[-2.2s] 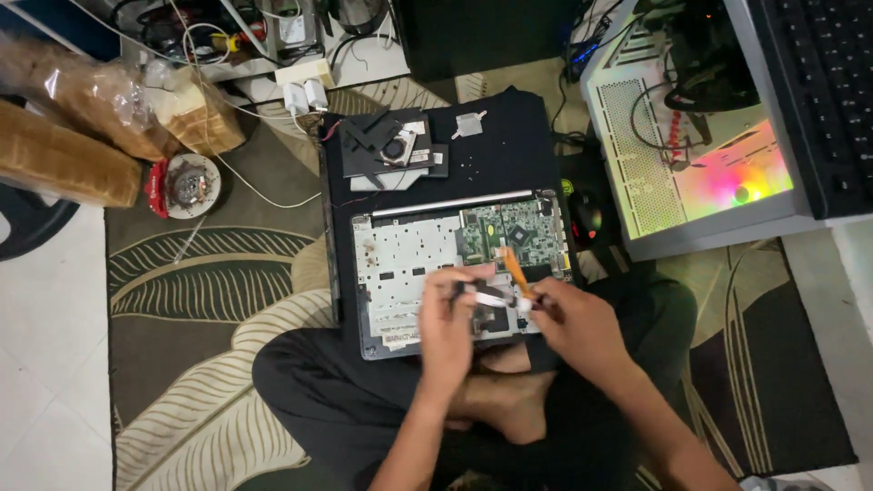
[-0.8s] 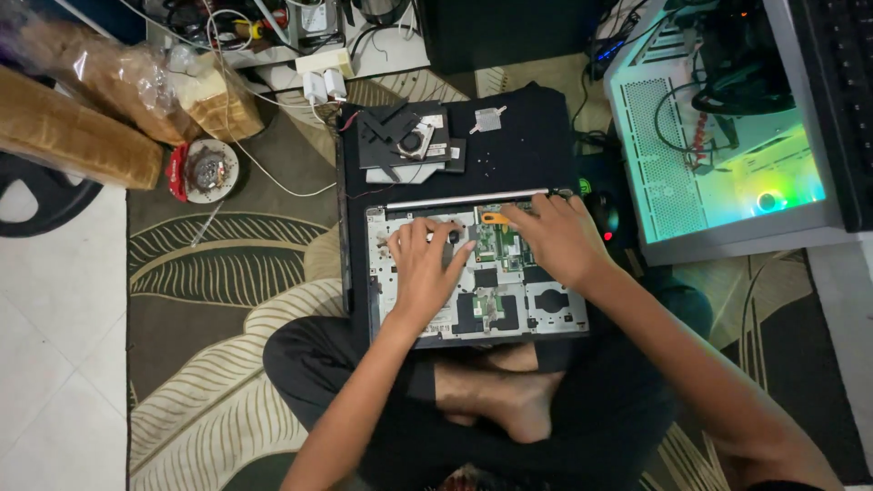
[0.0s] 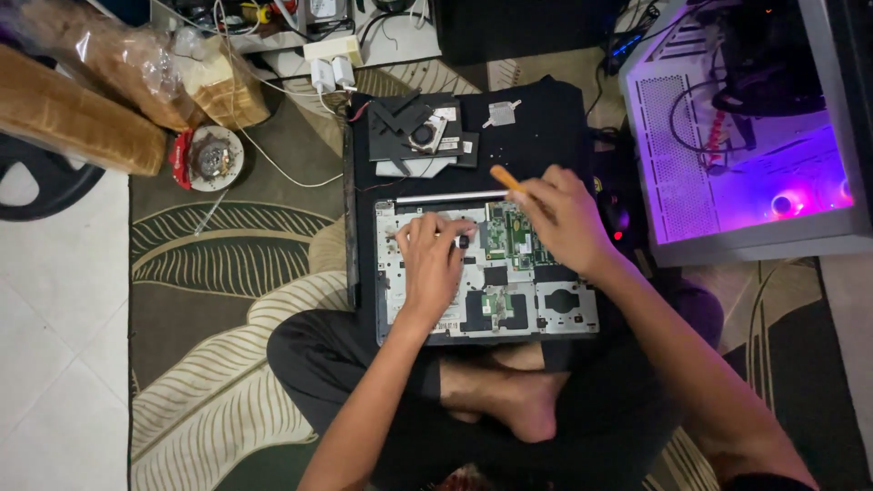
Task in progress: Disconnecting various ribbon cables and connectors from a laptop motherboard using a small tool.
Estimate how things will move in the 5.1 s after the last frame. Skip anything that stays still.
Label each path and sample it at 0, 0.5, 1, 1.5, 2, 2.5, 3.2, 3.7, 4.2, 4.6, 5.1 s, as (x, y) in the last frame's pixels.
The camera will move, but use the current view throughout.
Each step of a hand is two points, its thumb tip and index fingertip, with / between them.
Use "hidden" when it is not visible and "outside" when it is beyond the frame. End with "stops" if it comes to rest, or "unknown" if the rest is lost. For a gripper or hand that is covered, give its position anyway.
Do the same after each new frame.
orange-handled brush: (510, 183) (516, 218) (530, 190) (518, 259) (547, 225) (575, 256) (559, 267) (579, 219) (519, 220) (504, 216) (520, 203)
right hand: (518, 197)/(518, 201) (505, 222)/(501, 229) (516, 192)/(517, 197) (504, 267)/(513, 272) (536, 224)/(541, 237) (547, 259)/(550, 273) (547, 268)/(551, 277) (574, 228)/(579, 234) (505, 222)/(501, 225) (495, 219)/(491, 233) (505, 212)/(508, 223)

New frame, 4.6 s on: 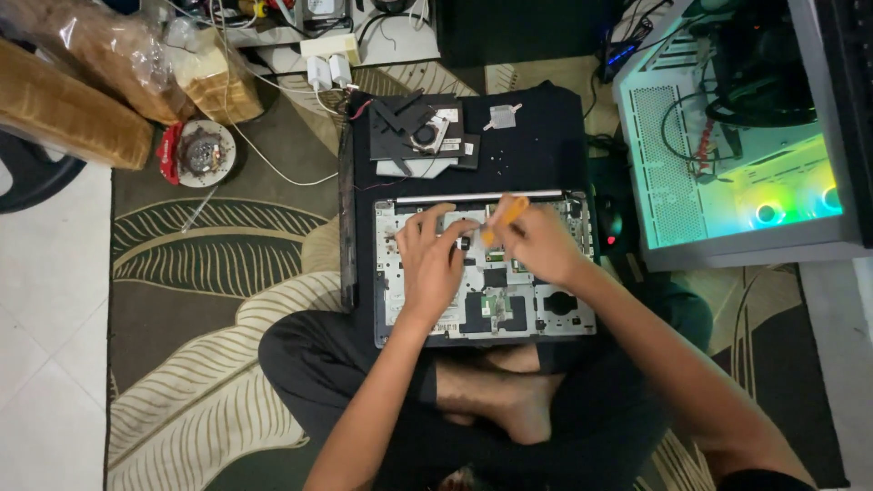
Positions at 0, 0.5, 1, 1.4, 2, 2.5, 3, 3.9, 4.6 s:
orange-handled brush: (505, 218) (522, 206) (506, 204) (472, 195) (550, 252) (643, 202) (622, 303) (563, 227) (515, 212)
left hand: (454, 249)/(473, 232) (455, 248)/(472, 230) (454, 249)/(453, 233) (451, 251)/(450, 242) (456, 251)/(455, 246) stops
right hand: (496, 221)/(491, 235) (507, 214)/(509, 226) (489, 207)/(493, 212) (463, 200)/(468, 208) (529, 260)/(532, 264) (627, 197)/(622, 205) (599, 297)/(597, 312) (538, 224)/(538, 227) (507, 217)/(507, 223)

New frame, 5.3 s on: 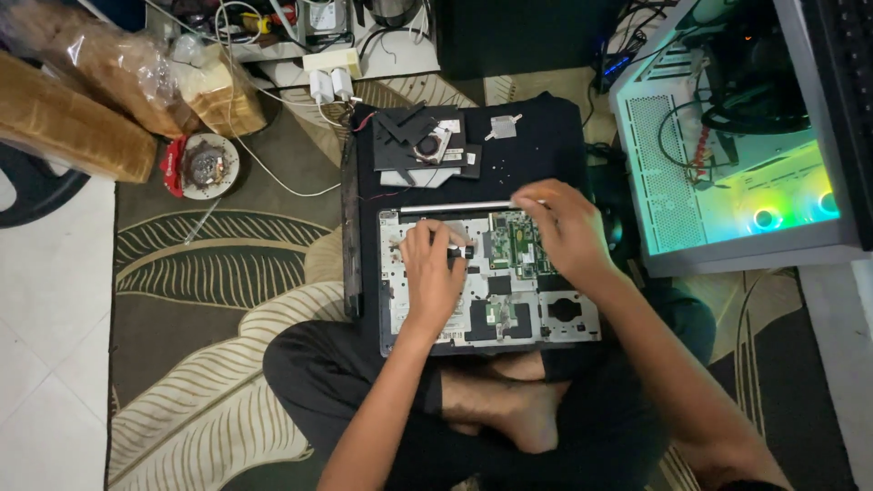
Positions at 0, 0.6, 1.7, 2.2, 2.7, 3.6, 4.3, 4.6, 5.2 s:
orange-handled brush: (532, 203) (421, 204) (453, 197) stops
black and white screwdriver: (460, 251) (460, 251) (574, 290) (575, 286) (580, 285) (580, 287) (579, 288) (590, 291) (632, 353)
small black plastic cover piece: (387, 127) (387, 127) (387, 127) (387, 127) (387, 127) (387, 127) (386, 128) (444, 164) (583, 349)
left hand: (458, 260)/(459, 251) (471, 252)/(471, 246) (513, 263)/(502, 224) (511, 260)/(502, 223) (478, 190)/(466, 175) (442, 164)/(407, 153) (423, 141)/(408, 130) (482, 175)/(469, 154) (586, 369)/(577, 356)
right hand: (522, 199)/(514, 199) (446, 196)/(444, 189) (547, 272)/(539, 260) (548, 270)/(554, 263) (552, 269)/(554, 268) (554, 268)/(553, 269) (552, 273)/(553, 272) (560, 272)/(560, 269) (595, 349)/(599, 345)

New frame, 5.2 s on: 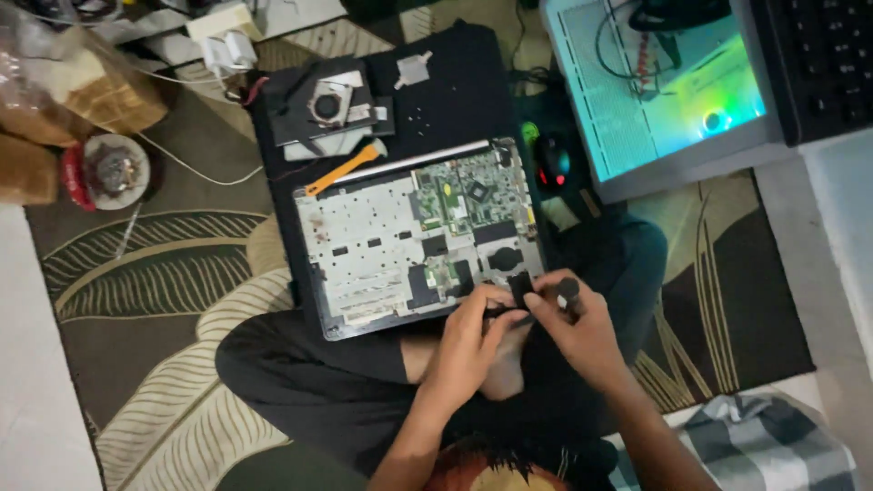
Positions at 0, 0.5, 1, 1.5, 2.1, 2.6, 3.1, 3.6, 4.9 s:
black and white screwdriver: (566, 293) (563, 249) (556, 245) (555, 246) (556, 245) (562, 239) (567, 180) (485, 119) (471, 198)
small black plastic cover piece: (518, 297) (535, 262) stops
left hand: (519, 318)/(509, 307) (491, 267)/(490, 249) (507, 283)/(499, 273) (507, 286)/(496, 280) (504, 286)/(488, 281) (502, 284)/(485, 281) (490, 272)/(481, 262) (376, 233)/(368, 223) (400, 241)/(383, 219)
right hand: (530, 296)/(534, 291) (538, 252)/(540, 263) (531, 252)/(538, 264) (531, 249)/(538, 267) (532, 253)/(542, 268) (532, 245)/(548, 262) (553, 199)/(543, 199) (467, 118)/(468, 111) (464, 200)/(451, 197)

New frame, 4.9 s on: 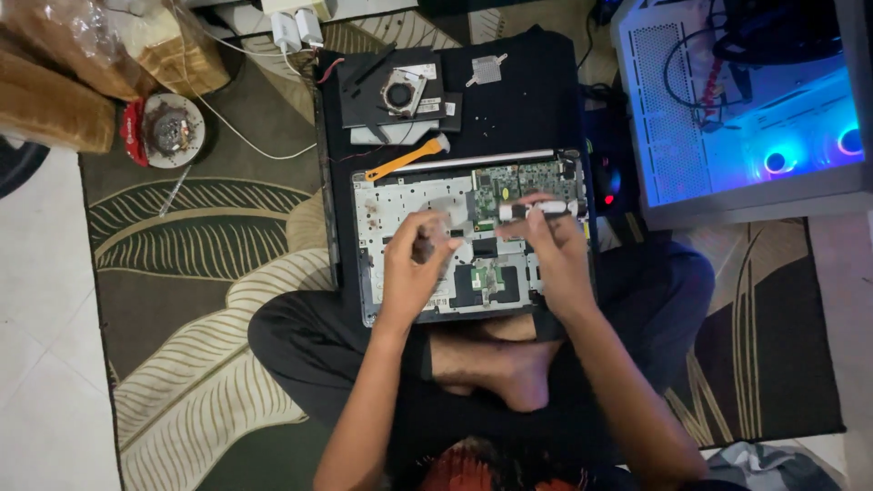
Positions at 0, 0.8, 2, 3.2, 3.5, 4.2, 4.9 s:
black and white screwdriver: (539, 209) (531, 236) (584, 242) (624, 249) (621, 251) (614, 252) (622, 258)
left hand: (459, 241)/(445, 218) (465, 243)/(467, 239) (477, 254)/(464, 226) (561, 299)/(560, 251) stops
right hand: (532, 210)/(517, 205) (521, 240)/(517, 223) (548, 250)/(641, 220) (603, 256)/(653, 230) (600, 257)/(655, 237) (613, 261)/(642, 235) (600, 261)/(653, 245)

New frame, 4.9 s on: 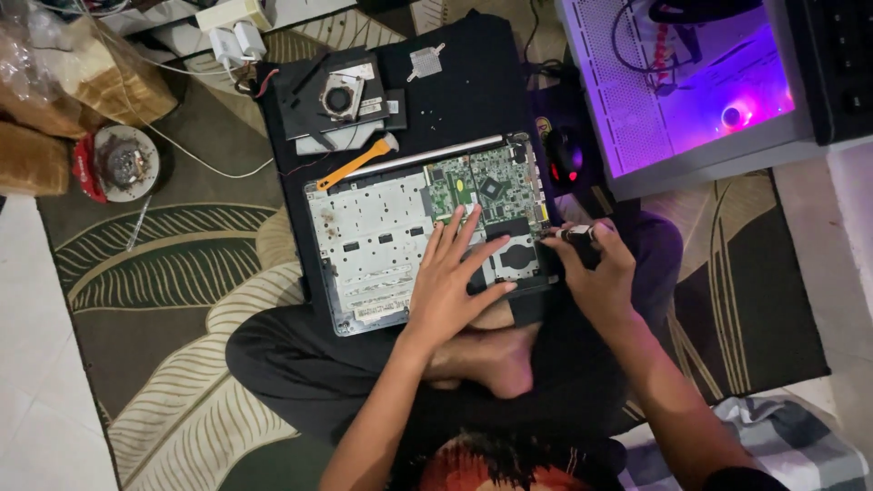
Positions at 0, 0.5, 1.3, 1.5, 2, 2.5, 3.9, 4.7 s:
black and white screwdriver: (578, 235) (580, 233) (575, 232) (573, 232) (624, 219) (612, 238) (571, 256) (572, 265)
left hand: (517, 284)/(510, 237) (516, 284)/(509, 237) (508, 280)/(513, 241) (509, 280)/(513, 243) (508, 280)/(511, 239) (509, 283)/(513, 239) (516, 290)/(513, 269) (430, 247)/(431, 230)
right hand: (560, 239)/(605, 218) (560, 236)/(608, 219) (570, 239)/(602, 214) (568, 239)/(598, 214) (597, 239)/(677, 214) (589, 250)/(660, 216) (533, 260)/(559, 247) (534, 272)/(561, 254)

